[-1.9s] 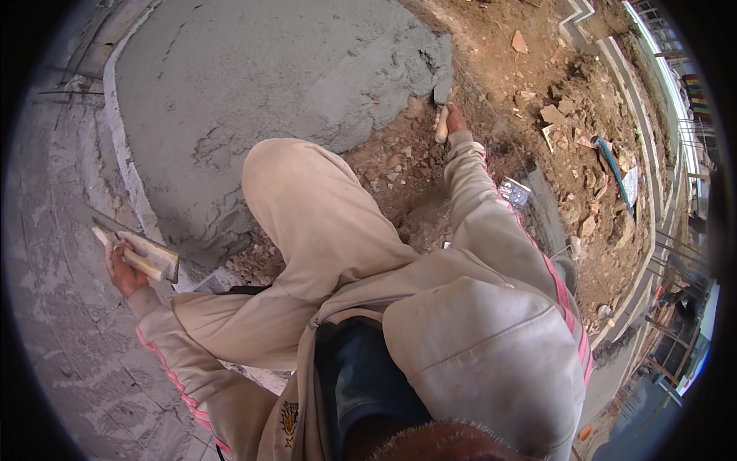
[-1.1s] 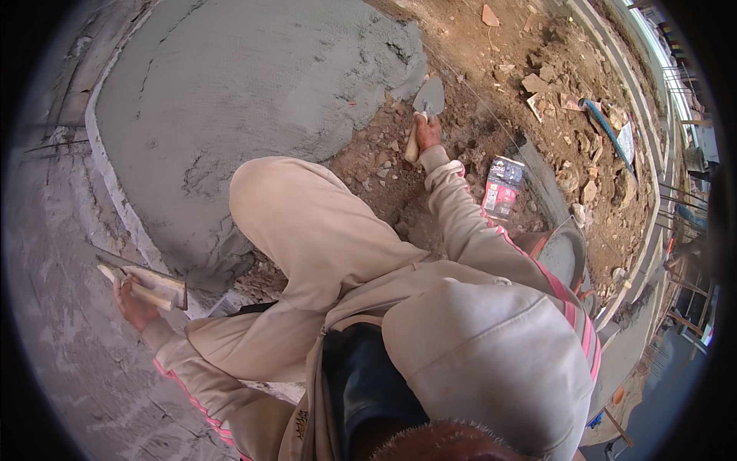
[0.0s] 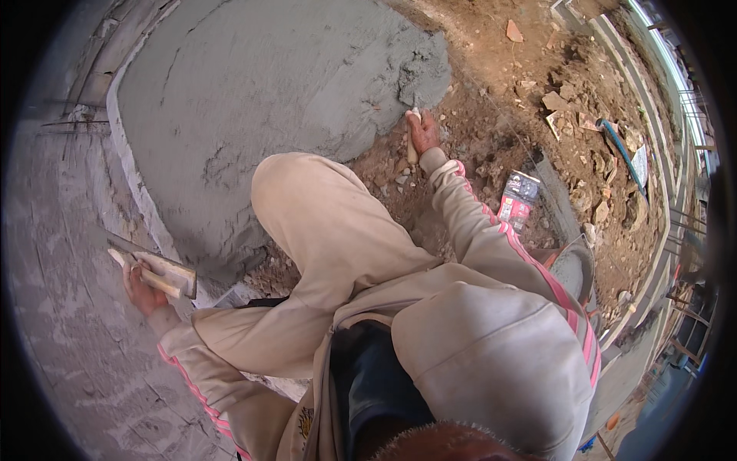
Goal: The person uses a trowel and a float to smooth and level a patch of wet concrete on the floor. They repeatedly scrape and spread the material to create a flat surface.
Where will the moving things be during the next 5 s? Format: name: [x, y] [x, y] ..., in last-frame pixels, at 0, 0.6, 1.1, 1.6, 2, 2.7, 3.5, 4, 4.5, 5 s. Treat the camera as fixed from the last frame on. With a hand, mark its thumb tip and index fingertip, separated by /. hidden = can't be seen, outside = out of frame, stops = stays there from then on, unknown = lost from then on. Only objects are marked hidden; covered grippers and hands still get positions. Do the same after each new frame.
pointed trowel with wooden handle: [415, 113] [382, 149] [321, 96] [324, 28] [228, 71] hidden hidden hidden [510, 364] [482, 297]
long rectangular float with pale handle: [151, 267] [150, 262] [148, 261] [146, 235] [131, 303] [191, 419] [107, 328] [85, 292] [88, 290] [115, 275]
left hand: [137, 268]/[129, 260] [137, 264]/[130, 260] [137, 266]/[130, 262] [145, 239]/[139, 233] [146, 310]/[138, 306] [199, 428]/[196, 418] [109, 338]/[109, 326] [89, 308]/[89, 296] [88, 307]/[89, 292] [110, 299]/[113, 285]
right hand: [408, 113]/[411, 114] [380, 150]/[381, 151] [326, 91]/[325, 96] [326, 26]/[321, 30] [232, 59]/[232, 72] unknown

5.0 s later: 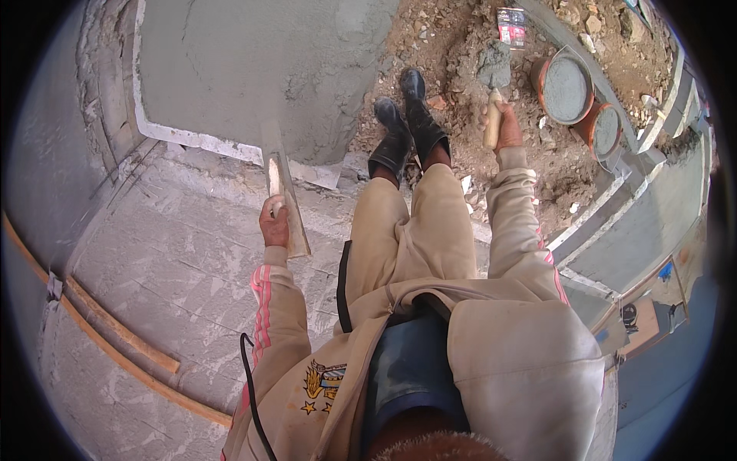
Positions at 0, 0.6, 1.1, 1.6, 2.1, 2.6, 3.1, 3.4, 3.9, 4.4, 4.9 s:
pointed trowel with wooden handle: [494, 93] [387, 31] [487, 124] [546, 156] [536, 110] [508, 72] [402, 78] [397, 40] [391, 30] outside [283, 128]
long rectangular float with pale handle: [281, 192] [290, 197] [292, 192] [272, 200] [259, 198] [277, 208] [335, 257] [344, 271] [332, 236] [340, 225] [307, 95]
left hand: [285, 209]/[283, 199] [294, 220]/[292, 212] [295, 213]/[294, 202] [275, 206]/[273, 197] [264, 211]/[260, 202] [277, 215]/[264, 201] [332, 272]/[322, 257] [341, 286]/[332, 272] [329, 254]/[320, 241] [338, 241]/[329, 228] [304, 134]/[317, 127]
right hand: [498, 102]/[489, 96] [375, 45]/[386, 40] [482, 142]/[490, 131] [542, 161]/[544, 158] [529, 105]/[528, 105] [504, 72]/[500, 77] [405, 72]/[401, 78] [401, 35]/[399, 41] [393, 27]/[392, 32] outside [310, 126]/[314, 119]

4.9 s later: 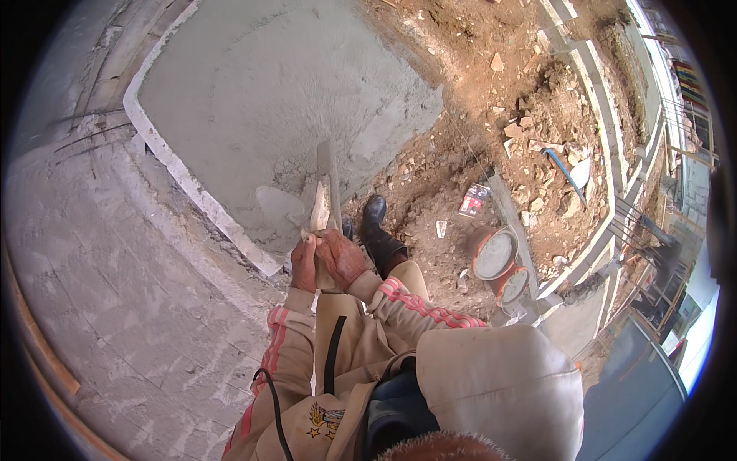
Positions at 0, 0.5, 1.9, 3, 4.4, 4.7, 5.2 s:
pointed trowel with wooden handle: [299, 227] [383, 182] [352, 277] [365, 234] [351, 207] [350, 214] [335, 233]
long rectangular float with pale handle: [326, 207] [400, 156] [400, 59] [422, 69] [385, 92] [359, 121] [308, 178]
left hand: [311, 240]/[320, 237] [390, 198]/[381, 185] [364, 276]/[367, 277] [367, 234]/[373, 231] [353, 208]/[362, 206] [350, 215]/[360, 213] [334, 233]/[341, 227]
right hand: [326, 240]/[327, 234] [393, 171]/[393, 175] [405, 64]/[414, 62] [427, 74]/[429, 71] [390, 96]/[395, 99] [363, 128]/[372, 125] [320, 183]/[326, 172]

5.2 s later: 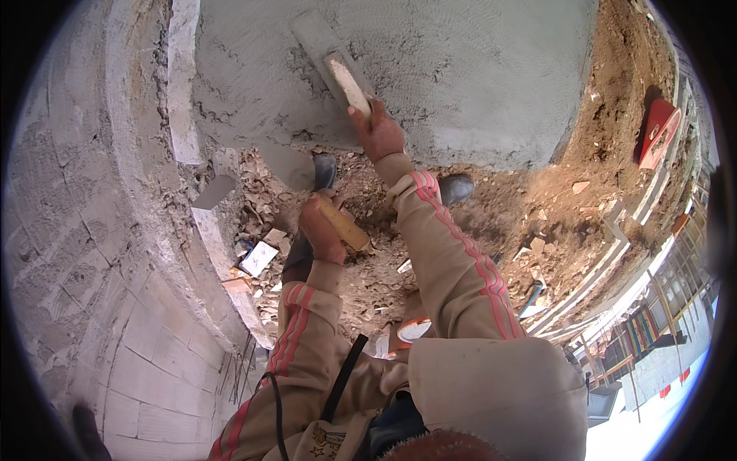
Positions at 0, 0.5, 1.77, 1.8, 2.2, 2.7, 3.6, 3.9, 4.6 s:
pointed trowel with wooden handle: [314, 196] [289, 207] [296, 199] [296, 198] [296, 194] [307, 182] [328, 173] [333, 168] [341, 159]
long rectangular float with pale handle: [347, 88] [312, 83] [283, 80] [281, 70] [257, 52] outside [550, 135] [570, 107] [574, 44]
left hand: [315, 196]/[329, 194] [290, 209]/[301, 200] [299, 200]/[312, 194] [300, 200]/[313, 194] [298, 197]/[311, 190] [305, 181]/[320, 176] [326, 172]/[339, 168] [333, 168]/[343, 165] [338, 159]/[351, 157]
right hand: [357, 110]/[374, 103] [312, 98]/[329, 94] [288, 88]/[303, 67] [286, 78]/[304, 59] [268, 61]/[291, 49] outside [556, 143]/[550, 145] [580, 112]/[568, 120] [573, 40]/[565, 49]

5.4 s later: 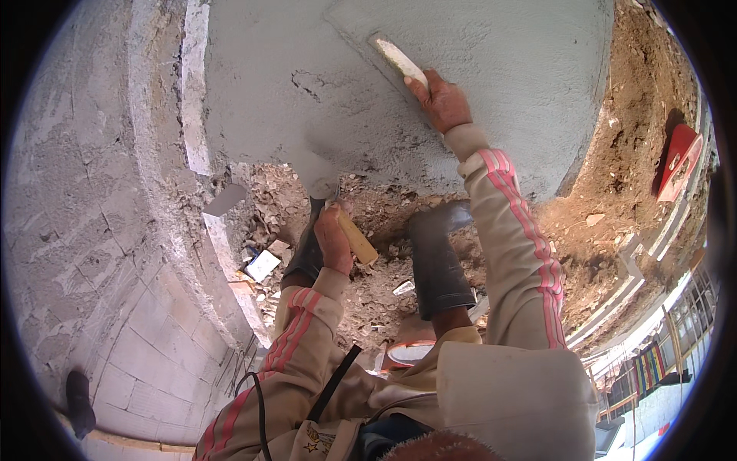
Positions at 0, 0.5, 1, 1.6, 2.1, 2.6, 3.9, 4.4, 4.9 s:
pointed trowel with wooden handle: [332, 206] [333, 213] [325, 207] [322, 202] [304, 193] [309, 199] [316, 205] [312, 209] [311, 210]
long rectangular float with pale handle: [397, 67] [471, 62] [359, 8] [456, 27] outside [348, 57] [410, 98] [443, 110] [385, 131]
left hand: [333, 207]/[345, 204] [334, 214]/[347, 212] [325, 211]/[341, 207] [322, 206]/[339, 200] [305, 198]/[321, 192] [312, 202]/[327, 198] [315, 208]/[333, 203] [310, 210]/[325, 205] [312, 210]/[329, 208]
right hand: [408, 83]/[425, 76] [480, 79]/[490, 80] [357, 10]/[380, 7] [464, 42]/[477, 48] outside [365, 63]/[382, 48] [432, 108]/[437, 86] [452, 129]/[465, 131] [394, 152]/[411, 135]

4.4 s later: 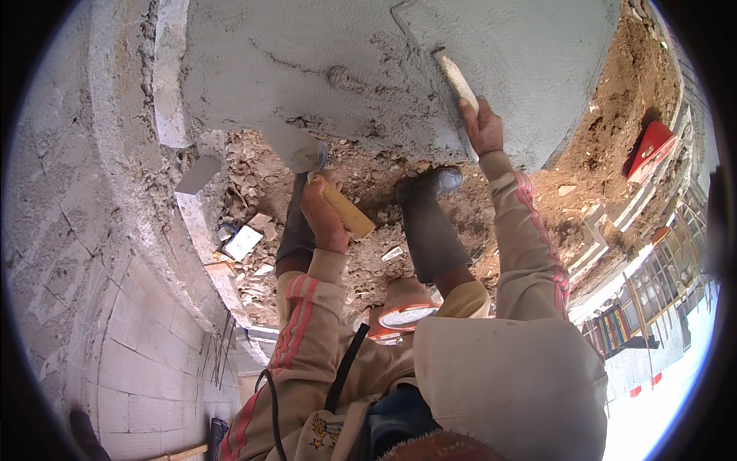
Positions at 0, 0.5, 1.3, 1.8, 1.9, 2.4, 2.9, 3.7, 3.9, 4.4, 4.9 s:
pointed trowel with wooden handle: [317, 179] [318, 180] [321, 179] [323, 180] [325, 178] [317, 181] [301, 184] [300, 188] [295, 188] stops
long rectangular float with pale handle: [453, 82] [394, 97] [379, 109] [501, 132] [522, 135] [482, 109] [387, 68] [341, 74] [287, 75] [411, 135] [339, 89]
left hand: [315, 180]/[329, 173] [321, 180]/[335, 176] [319, 179]/[333, 176] [321, 178]/[335, 174] [323, 176]/[336, 173] [312, 178]/[328, 175] [299, 185]/[313, 182] [300, 190]/[317, 184] [293, 190]/[311, 183] stops
right hand: [462, 102]/[470, 104] [404, 120]/[419, 103] [393, 127]/[407, 109] [510, 154]/[514, 147] [525, 152]/[523, 148] [487, 124]/[480, 125] [391, 85]/[402, 90] [348, 86]/[364, 88] [300, 93]/[321, 82] [425, 149]/[429, 125] [346, 106]/[366, 88]

